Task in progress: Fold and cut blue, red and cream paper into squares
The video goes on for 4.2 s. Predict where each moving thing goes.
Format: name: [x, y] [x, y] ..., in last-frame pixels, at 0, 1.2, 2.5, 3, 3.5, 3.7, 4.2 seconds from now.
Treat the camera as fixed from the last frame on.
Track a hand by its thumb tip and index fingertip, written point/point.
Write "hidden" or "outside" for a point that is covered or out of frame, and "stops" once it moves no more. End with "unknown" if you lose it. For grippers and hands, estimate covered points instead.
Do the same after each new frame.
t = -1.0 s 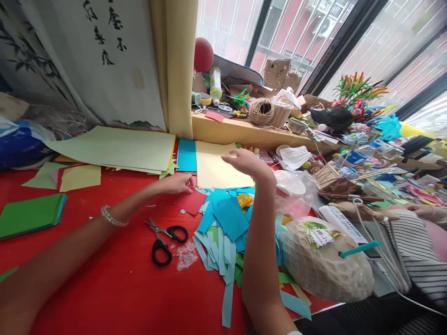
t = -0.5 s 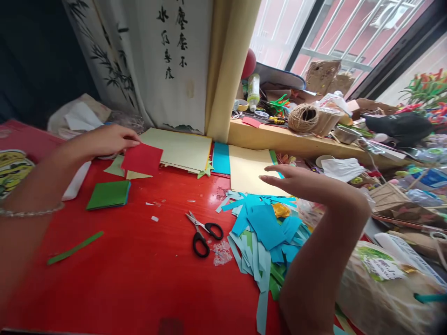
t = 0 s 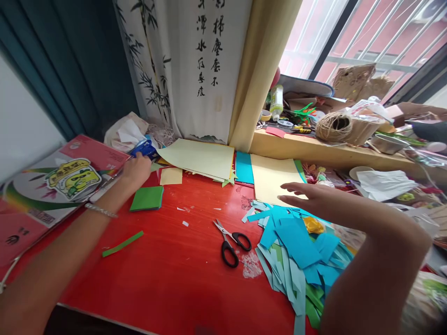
pale green paper sheet: [198, 158] [212, 132] [204, 162] [203, 156] [232, 239] [197, 276] [186, 285]
stack of pale green paper: hidden hidden hidden hidden [220, 248] [189, 282] [180, 289]
stack of golden yellow paper: hidden [214, 138] [201, 170] [208, 168] [203, 162] stops
black-handled scissors: [231, 242] [231, 242] [231, 242] [231, 242] [242, 240] [247, 239] [264, 219]
left hand: [153, 163]/[152, 158] [167, 125]/[179, 115] [212, 185]/[218, 176] [212, 163]/[221, 161] [175, 225]/[194, 231] [145, 270]/[164, 277] [130, 298]/[157, 290]
right hand: [282, 199]/[276, 190] [274, 148]/[255, 164] [240, 184]/[235, 174] [235, 174]/[231, 173] unknown

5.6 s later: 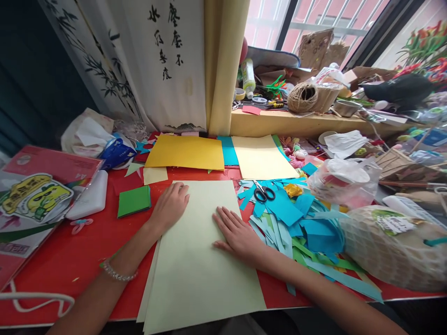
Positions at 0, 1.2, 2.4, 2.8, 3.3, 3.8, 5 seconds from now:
pale green paper sheet: [203, 251] [203, 251] [203, 251] [203, 251] [205, 250] [211, 239] [217, 210]
left hand: [190, 195]/[190, 188] [204, 212]/[211, 202] [205, 214]/[211, 202] [204, 218]/[206, 216] [206, 218]/[207, 218] [177, 267]/[183, 246] [215, 210]/[224, 197]
right hand: [213, 246]/[212, 216] [196, 321]/[180, 282] [208, 316]/[197, 298] [212, 318]/[194, 298] [207, 314]/[202, 303] [226, 294]/[221, 292] [257, 274]/[243, 256]

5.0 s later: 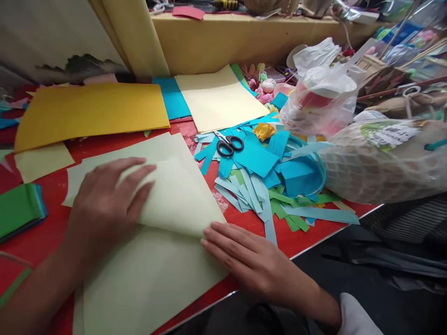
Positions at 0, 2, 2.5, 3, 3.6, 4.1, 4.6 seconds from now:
left hand: [152, 192]/[159, 167] [184, 235]/[195, 197] [184, 237]/[195, 198] [185, 236]/[196, 197] [184, 236]/[196, 197] [185, 235]/[196, 197] [186, 232]/[196, 195]

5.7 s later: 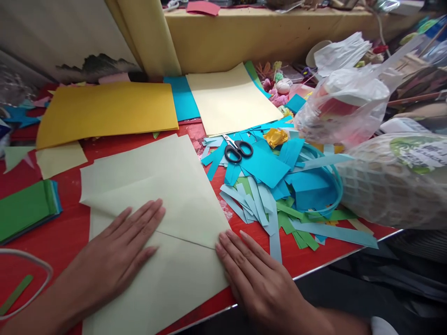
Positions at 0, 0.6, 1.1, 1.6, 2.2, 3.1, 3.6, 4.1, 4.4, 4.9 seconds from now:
pale green paper sheet: [157, 191] [158, 197] [153, 203] [155, 203] [153, 212] [92, 208] [142, 208] [146, 221] [130, 199] [115, 179]
black-handled scissors: [237, 149] [237, 149] [237, 149] [233, 150] [236, 157] [235, 140] [234, 153] [221, 175] [215, 182] [215, 191]
left hand: [155, 247]/[165, 212] [107, 232]/[103, 197] [93, 241]/[101, 204] [101, 239]/[104, 206] [106, 257]/[148, 235] [48, 238]/[56, 212] [106, 205]/[109, 178] [111, 222]/[126, 209] [98, 215]/[113, 184] [83, 203]/[81, 162]
right hand: [231, 272]/[217, 249] [250, 301]/[234, 271] [239, 196]/[239, 187] [237, 153]/[243, 150] [244, 160]/[237, 146] [235, 152]/[231, 135] [228, 157]/[218, 146] [209, 180]/[206, 175] [201, 192]/[200, 181] [201, 199]/[198, 191]

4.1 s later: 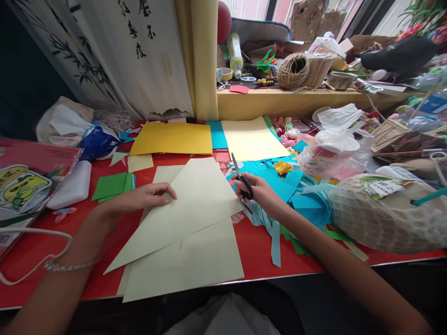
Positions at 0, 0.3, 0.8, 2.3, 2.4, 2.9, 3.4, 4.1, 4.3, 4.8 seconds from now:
pale green paper sheet: [187, 207] [180, 191] [175, 177] [190, 161] stops
black-handled scissors: [242, 181] [238, 184] [237, 190] [234, 209] [234, 209] [233, 209] stops
left hand: [172, 200]/[176, 197] [165, 195]/[172, 180] [160, 186]/[160, 164] [165, 185]/[163, 162] stops
right hand: [235, 180]/[232, 181] [229, 186]/[228, 184] [229, 191]/[226, 190] [219, 217]/[217, 213] [219, 217]/[217, 213] [219, 216]/[217, 214] [219, 217]/[218, 214] [218, 216]/[223, 219] [217, 215]/[223, 220] [217, 215]/[225, 223]

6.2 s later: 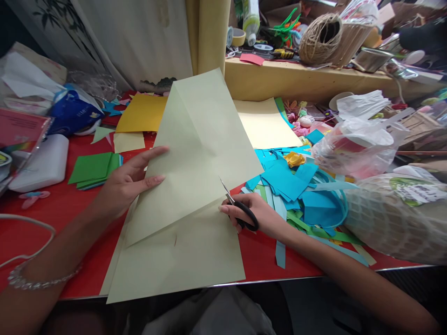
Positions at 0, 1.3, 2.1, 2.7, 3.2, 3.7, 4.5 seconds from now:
pale green paper sheet: [192, 156] [198, 160] [200, 160] [177, 184] [172, 191] [186, 173] [191, 171]
black-handled scissors: [237, 207] [240, 208] [240, 209] [256, 191] [254, 186] [242, 205] [241, 215]
left hand: [165, 176]/[165, 150] [169, 180]/[169, 153] [171, 183]/[171, 155] [166, 174]/[165, 161] [168, 179]/[171, 162] [166, 171]/[165, 148] [169, 174]/[167, 152]
right hand: [220, 209]/[234, 222] [220, 210]/[234, 221] [221, 210]/[233, 221] [248, 193]/[233, 201] [244, 184]/[226, 179] [228, 208]/[216, 211] [228, 219]/[228, 237]

